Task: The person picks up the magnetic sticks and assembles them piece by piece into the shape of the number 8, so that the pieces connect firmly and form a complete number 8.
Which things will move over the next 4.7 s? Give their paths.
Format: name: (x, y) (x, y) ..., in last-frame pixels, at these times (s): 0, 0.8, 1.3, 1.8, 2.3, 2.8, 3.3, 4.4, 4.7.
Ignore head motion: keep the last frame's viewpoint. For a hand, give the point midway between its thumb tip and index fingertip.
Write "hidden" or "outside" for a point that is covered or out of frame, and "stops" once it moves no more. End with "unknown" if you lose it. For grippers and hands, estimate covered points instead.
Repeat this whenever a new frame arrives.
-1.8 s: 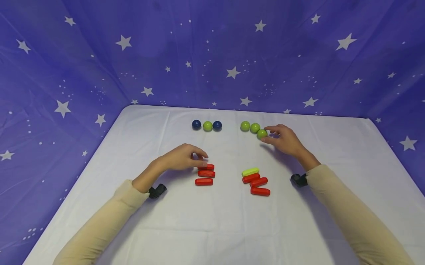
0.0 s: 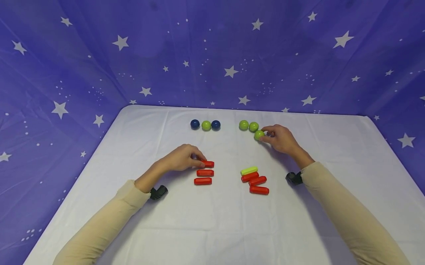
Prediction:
green ball: (259, 135) (245, 151) (239, 157) stops
red magnetic stick: (206, 164) (206, 163) (206, 163) (206, 163) (216, 154) (225, 154) stops
left hand: (204, 165) (204, 164) (204, 164) (204, 163) (214, 154) (223, 154) (224, 155) (194, 121) (188, 119)
right hand: (261, 135) (245, 151) (239, 157) stops

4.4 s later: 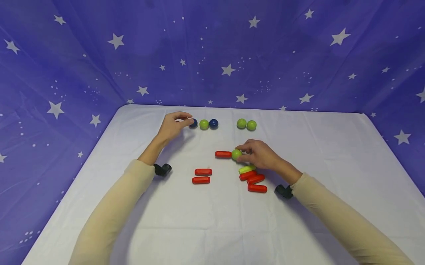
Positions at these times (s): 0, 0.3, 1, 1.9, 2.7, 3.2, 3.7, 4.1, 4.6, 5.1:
dark blue ball: (193, 124) (193, 124) (193, 124) (195, 133) (208, 153) stops
left hand: (191, 120) (185, 118) (191, 123) (193, 132) (208, 153) (209, 154) (207, 154) (198, 159) (203, 172) (203, 171)

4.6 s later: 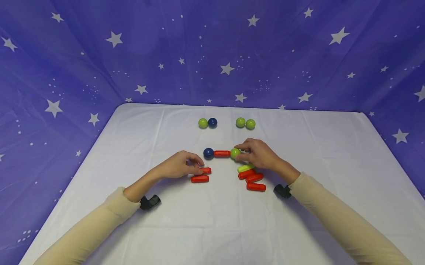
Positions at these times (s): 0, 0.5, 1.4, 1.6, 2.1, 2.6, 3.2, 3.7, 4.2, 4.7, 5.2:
red magnetic stick: (203, 171) (202, 170) (199, 162) (200, 163) (207, 164) stops
green ball: (203, 123) (203, 123) (203, 123) (203, 123) (203, 123) (203, 123) (203, 123) (203, 123) (204, 123) (203, 124) (200, 135)
left hand: (201, 171) (202, 170) (197, 162) (199, 162) (205, 161) (205, 161) (202, 157) (197, 126) (202, 121) (201, 123) (198, 133)

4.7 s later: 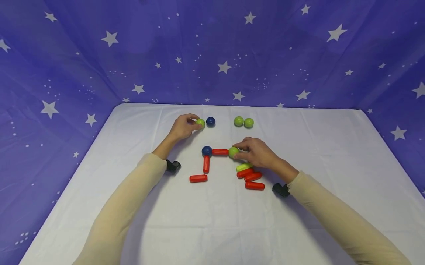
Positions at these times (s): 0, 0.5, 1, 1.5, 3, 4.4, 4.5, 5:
green ball: (201, 124) (198, 134) (198, 156) (199, 171) (208, 178) stops
red magnetic stick: (199, 179) (199, 179) (199, 179) (198, 181) (197, 198) stops
left hand: (199, 122) (196, 133) (196, 156) (197, 171) (210, 172) (207, 179) stops

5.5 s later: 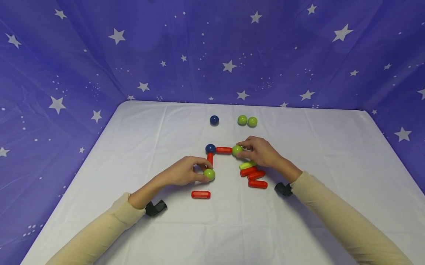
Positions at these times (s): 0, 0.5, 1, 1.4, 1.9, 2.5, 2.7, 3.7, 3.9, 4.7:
yellow-green magnetic stick: (248, 166) (248, 166) (248, 166) (248, 165) (247, 165) (246, 165) (243, 165) (222, 175) stops
right hand: (236, 152) (236, 150) (246, 160) (248, 165) (247, 165) (246, 166) (243, 167) (222, 178) stops

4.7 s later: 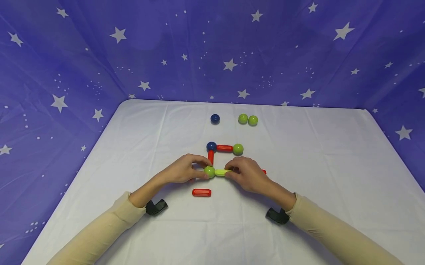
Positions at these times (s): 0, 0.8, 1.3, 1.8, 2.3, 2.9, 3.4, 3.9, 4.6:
green ball: (253, 120) (253, 120) (253, 120) (253, 121) (253, 120) (251, 127) (241, 159) (238, 173) (239, 174)
right hand: (224, 175) (229, 165) (256, 128) (253, 118) (253, 119) (251, 126) (241, 161) (238, 177) (238, 177)

